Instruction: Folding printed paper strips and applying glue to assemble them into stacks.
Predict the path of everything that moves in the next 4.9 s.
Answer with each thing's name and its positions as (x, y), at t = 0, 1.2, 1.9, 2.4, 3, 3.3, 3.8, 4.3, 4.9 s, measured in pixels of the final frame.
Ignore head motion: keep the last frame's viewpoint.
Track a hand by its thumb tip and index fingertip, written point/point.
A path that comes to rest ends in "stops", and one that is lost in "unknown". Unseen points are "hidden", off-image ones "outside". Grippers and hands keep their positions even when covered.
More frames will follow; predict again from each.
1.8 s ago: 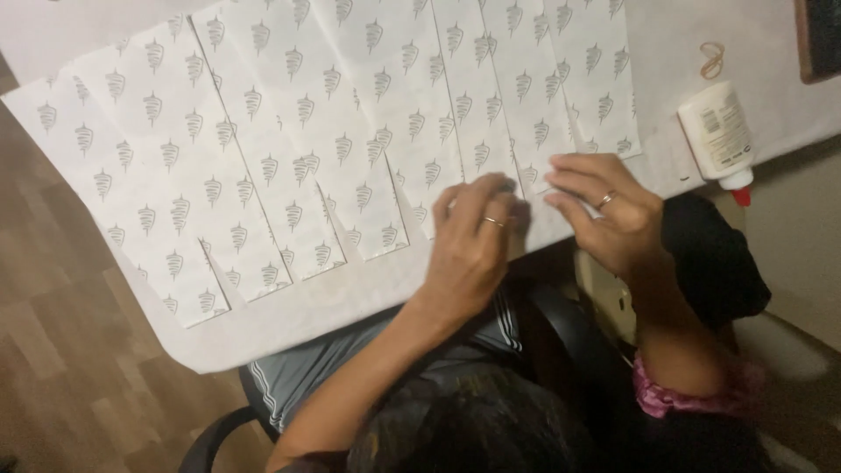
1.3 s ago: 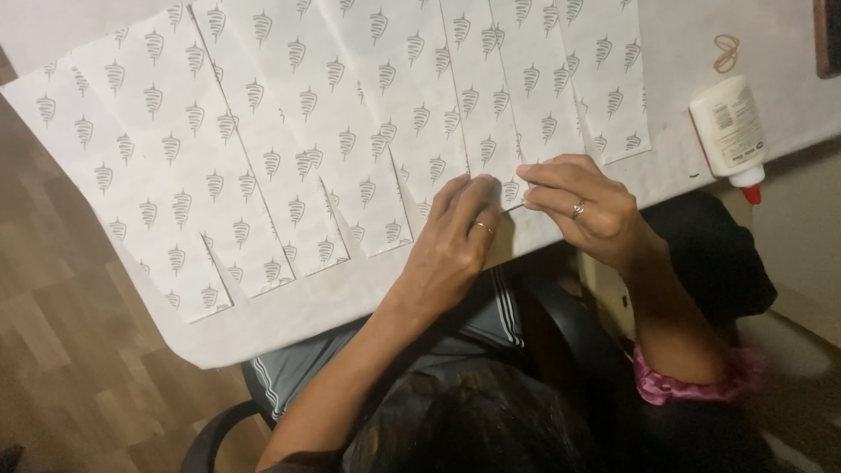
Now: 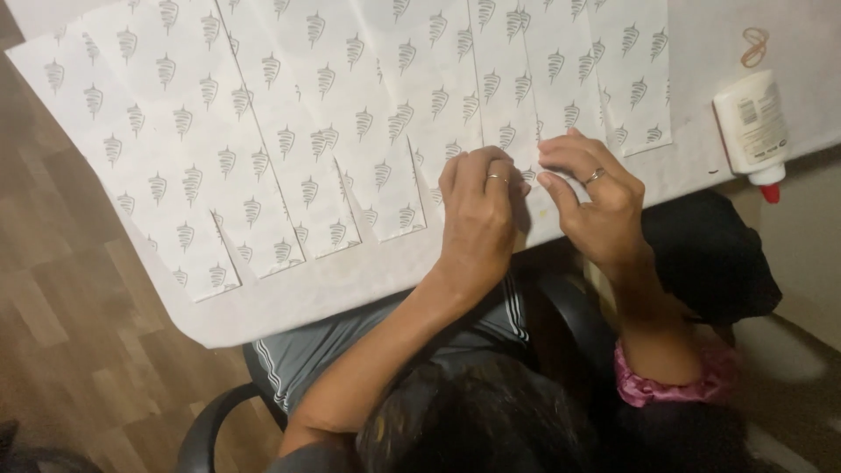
left hand: (513, 177)/(512, 177) (450, 205)/(441, 210) (441, 202)/(446, 200) (451, 207)/(449, 196) (384, 235)/(388, 220) (384, 237)/(384, 233) (385, 222)/(376, 227) (382, 223)/(379, 223) (373, 222)/(382, 221)
right hand: (535, 171)/(540, 161) (475, 201)/(485, 202) (478, 190)/(485, 189) (479, 194)/(486, 187) (441, 211)/(442, 201) (414, 232)/(413, 226) (412, 217)/(421, 219) (408, 210)/(409, 196) (396, 219)/(406, 199)

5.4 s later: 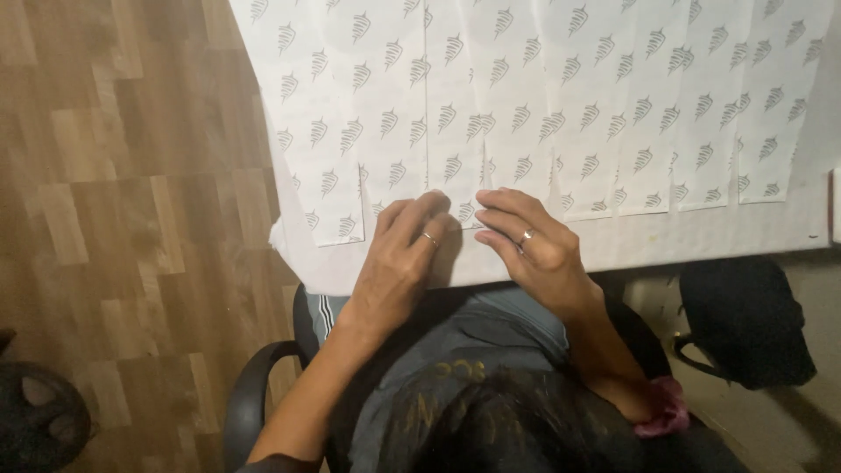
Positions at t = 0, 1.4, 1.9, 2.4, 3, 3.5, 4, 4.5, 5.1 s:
left hand: (438, 228)/(448, 219) (468, 213)/(447, 203) (405, 229)/(396, 213) (383, 236)/(380, 236) (385, 223)/(375, 227) (405, 219)/(374, 206) (331, 247)/(316, 233) (314, 243)/(308, 243) (317, 230)/(308, 230)
right hand: (474, 231)/(474, 215) (472, 210)/(481, 207) (465, 214)/(459, 215) (414, 234)/(414, 228) (409, 221)/(417, 217) (411, 218)/(411, 212) (366, 241)/(367, 224) (343, 244)/(344, 237) (344, 230)/(350, 232)

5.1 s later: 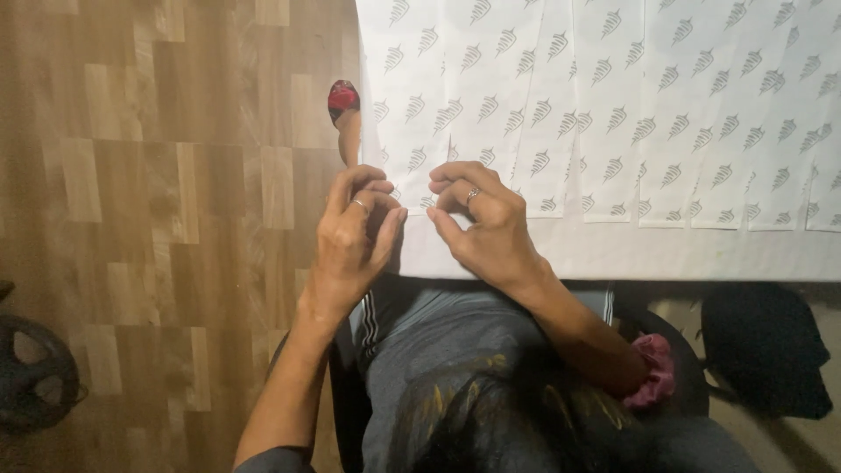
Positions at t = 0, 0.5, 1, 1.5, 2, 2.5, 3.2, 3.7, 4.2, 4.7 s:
batch of leaf-printed paper strips: (595, 108) (595, 108) (595, 108) (616, 93) (582, 83) (564, 66) (585, 62) (611, 71) (583, 76) (573, 63)
left hand: (400, 206)/(392, 205) (386, 193)/(388, 189) (366, 192)/(379, 179) (456, 117)/(385, 67) (593, 131)/(530, 57) (532, 106)/(465, 55) (602, 87)/(525, 40) (602, 119)/(517, 70) (586, 117)/(556, 61) (529, 142)/(513, 105)
right hand: (428, 209)/(436, 211) (432, 202)/(433, 200) (448, 204)/(442, 186) (819, 109)/outside (686, 120)/(749, 93) (597, 135)/(664, 93) (609, 84)/(669, 44) (648, 104)/(674, 40) (721, 114)/(720, 124) (749, 185)/(813, 105)

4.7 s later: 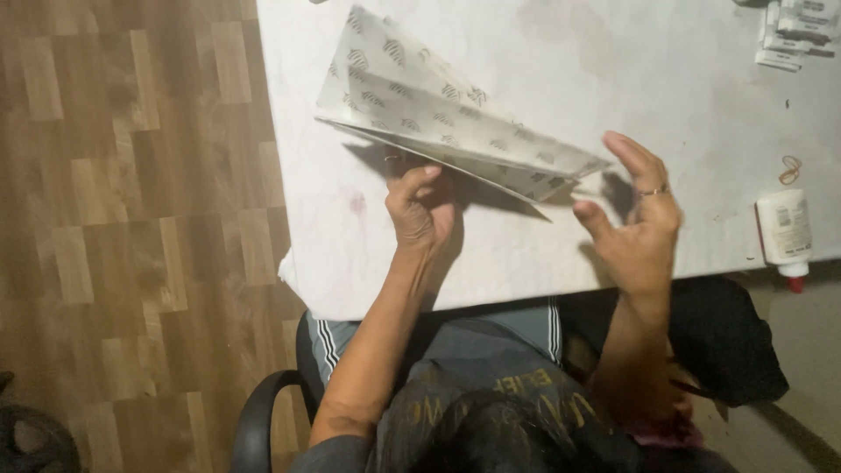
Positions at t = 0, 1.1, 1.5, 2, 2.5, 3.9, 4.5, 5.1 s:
batch of leaf-printed paper strips: (447, 121) (455, 136) (454, 145) (487, 182) (500, 167) stops
left hand: (440, 183)/(424, 153) (449, 162)/(429, 113) (472, 178)/(454, 118) (429, 185)/(401, 126) (426, 172)/(410, 122) stops
right hand: (570, 209)/(608, 140) (569, 179)/(588, 176) (538, 190)/(588, 154) (560, 193)/(615, 132) (588, 195)/(637, 144) (613, 184)/(616, 185) (632, 183)/(639, 177) (609, 183)/(619, 175)

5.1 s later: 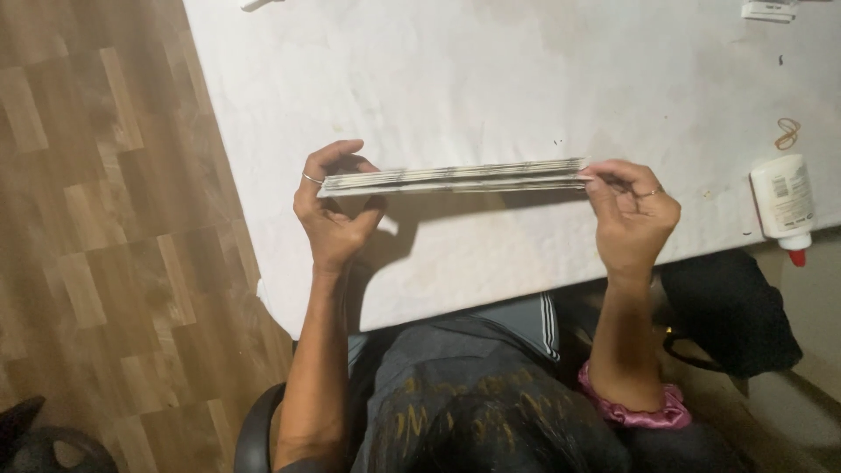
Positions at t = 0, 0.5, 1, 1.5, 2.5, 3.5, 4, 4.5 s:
batch of leaf-printed paper strips: (455, 177) (456, 176) (489, 248) (438, 284) (596, 402) hidden hidden hidden
left hand: (381, 191)/(355, 144) (382, 186)/(364, 150) (515, 267)/(493, 239) (611, 350)/(599, 345) (650, 366)/(637, 353) outside outside (771, 155)/outside
right hand: (585, 177)/(595, 168) (564, 188)/(578, 143) (591, 242)/(638, 219) (576, 323)/(627, 304) (634, 321)/(638, 351) unknown

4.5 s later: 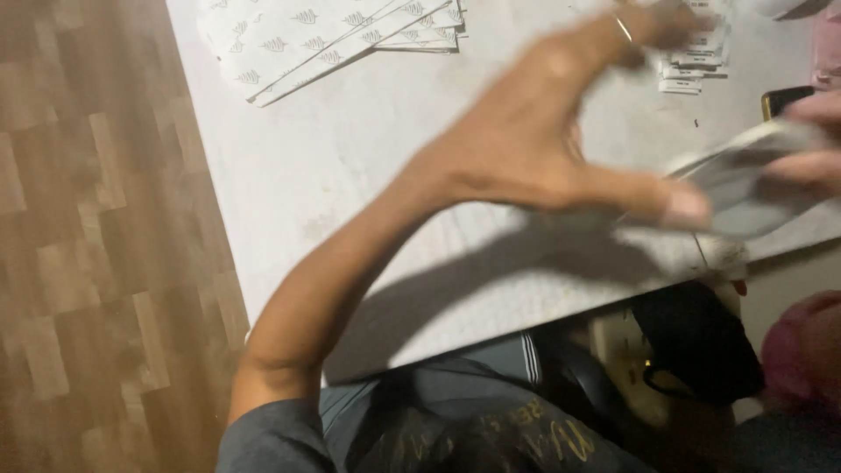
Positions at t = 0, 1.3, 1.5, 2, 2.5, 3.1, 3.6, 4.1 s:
batch of leaf-printed paper strips: hidden (521, 314) (524, 320) (527, 319) (518, 317) (548, 328) hidden hidden
left hand: (671, 200)/(678, 44) (523, 227)/(527, 234) (529, 230)/(533, 237) (526, 228)/(533, 241) (520, 231)/(524, 237) (576, 263)/(568, 253) (416, 149)/(429, 156) (267, 100)/(279, 79)

